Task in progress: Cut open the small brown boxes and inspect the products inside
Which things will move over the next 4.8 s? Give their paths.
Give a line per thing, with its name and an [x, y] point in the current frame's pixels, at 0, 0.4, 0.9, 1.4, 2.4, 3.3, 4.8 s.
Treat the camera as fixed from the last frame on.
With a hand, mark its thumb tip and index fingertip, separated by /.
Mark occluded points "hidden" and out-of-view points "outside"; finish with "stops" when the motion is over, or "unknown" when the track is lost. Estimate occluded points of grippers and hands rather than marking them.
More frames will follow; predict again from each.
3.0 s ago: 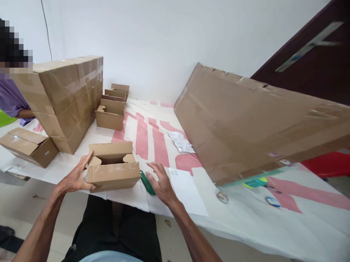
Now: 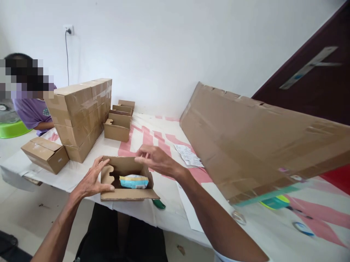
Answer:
blue snack packet: [134, 181] [133, 181] [130, 145] [124, 138] [127, 125] [137, 141] [170, 172]
left hand: [114, 189]/[110, 160] [114, 193]/[108, 161] [115, 162]/[115, 144] [117, 142]/[112, 140] [113, 130]/[110, 127] [117, 141]/[115, 139] [114, 179]/[111, 162]
right hand: [136, 158]/[140, 160] [134, 178]/[136, 181] [151, 133]/[149, 138] [133, 138]/[134, 144] [142, 127]/[139, 133] [140, 143]/[141, 146] [169, 181]/[167, 178]

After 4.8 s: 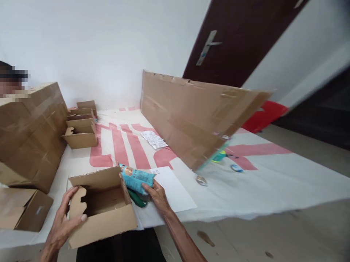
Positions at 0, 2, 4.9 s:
open small brown cardboard box: [102, 207] [110, 206] [74, 163]
blue snack packet: [137, 179] [72, 159] hidden
left hand: [83, 212]/[78, 189] [93, 231]/[82, 197] [84, 195]/[81, 188]
right hand: [142, 183]/[141, 178] [124, 181]/[122, 177] [94, 143]/[93, 147]

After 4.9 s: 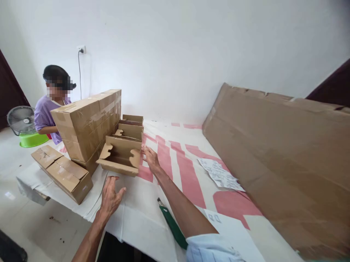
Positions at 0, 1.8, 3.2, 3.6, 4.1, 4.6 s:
open small brown cardboard box: [120, 157] [129, 138] stops
taped small brown cardboard box: [71, 180] [71, 180] [125, 196] [125, 198] [140, 205] [132, 199]
green utility knife: [173, 224] [176, 218] [184, 216] [180, 217] [180, 223] [180, 215]
right hand: [144, 145]/[141, 149] [172, 225]/[173, 219] [182, 220]/[181, 213] [179, 223]/[181, 217] [179, 226]/[180, 219] [183, 222]/[182, 214]

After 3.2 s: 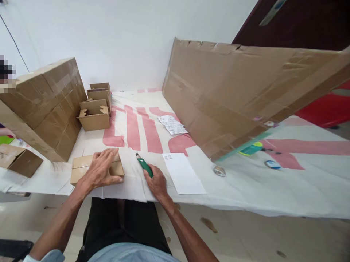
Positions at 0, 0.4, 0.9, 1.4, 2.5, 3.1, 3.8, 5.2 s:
taped small brown cardboard box: [97, 170] [100, 171] [113, 172] [106, 169] [103, 173] stops
green utility knife: [145, 166] [142, 168] [142, 172] [141, 166] [143, 184] [140, 190] [140, 191] [145, 188]
left hand: [119, 178]/[119, 149] [80, 188]/[72, 158] [97, 189]/[85, 166] [93, 185]/[81, 165] [141, 184]/[138, 183] [140, 184]/[142, 191] [141, 185]/[143, 190] [126, 183]/[128, 188]
right hand: [146, 170]/[146, 165] [145, 172]/[146, 168] [145, 174]/[146, 169] [147, 171]/[146, 165] [144, 186]/[149, 181] [143, 190]/[147, 185] [143, 189]/[148, 185] [147, 188]/[151, 183]

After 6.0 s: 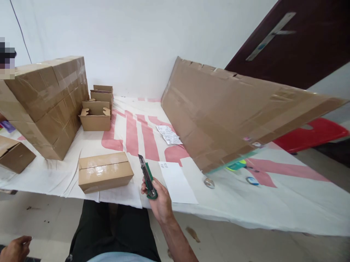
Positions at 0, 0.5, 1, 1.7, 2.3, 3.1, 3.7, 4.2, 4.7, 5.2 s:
taped small brown cardboard box: [105, 172] [105, 172] [105, 172] [104, 179] [105, 179] [104, 177] [105, 182] [106, 182] [108, 181] [112, 181]
green utility knife: [148, 178] [143, 183] [146, 185] [138, 186] [139, 193] stops
small white label sticker: hidden hidden hidden hidden [89, 173] [91, 174] [98, 174] [99, 175] [101, 174] [105, 174]
right hand: [150, 179]/[142, 180] [149, 183]/[145, 184] [151, 186]/[147, 185] [136, 184]/[140, 180] unknown

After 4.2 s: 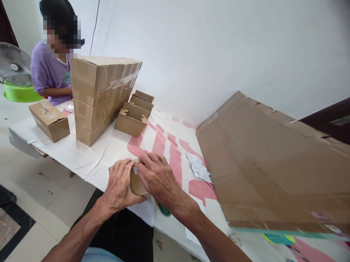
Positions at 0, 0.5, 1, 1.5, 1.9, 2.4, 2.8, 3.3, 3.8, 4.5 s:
taped small brown cardboard box: [141, 180] [142, 180] [144, 181] [145, 181] [145, 181] [143, 172] [130, 165] stops
small white label sticker: [135, 170] [137, 171] [139, 172] [139, 172] [139, 169] [193, 170] [205, 195] [185, 208] [196, 225] [222, 225]
left hand: [144, 198]/[138, 162] [145, 198]/[140, 163] [146, 199]/[141, 162] [146, 198]/[141, 162] [144, 197]/[140, 161] [128, 183]/[127, 156] [118, 173]/[112, 148] [190, 211]/[182, 212] [207, 222]/[190, 227] [195, 220]/[193, 226]
right hand: [140, 167]/[137, 168] [142, 166]/[139, 169] [145, 166]/[140, 169] [144, 165]/[140, 169] [145, 162]/[144, 169] [196, 170]/[196, 173] [209, 194]/[210, 199] [191, 211]/[190, 216] [202, 224]/[203, 231] [226, 228]/[221, 230]

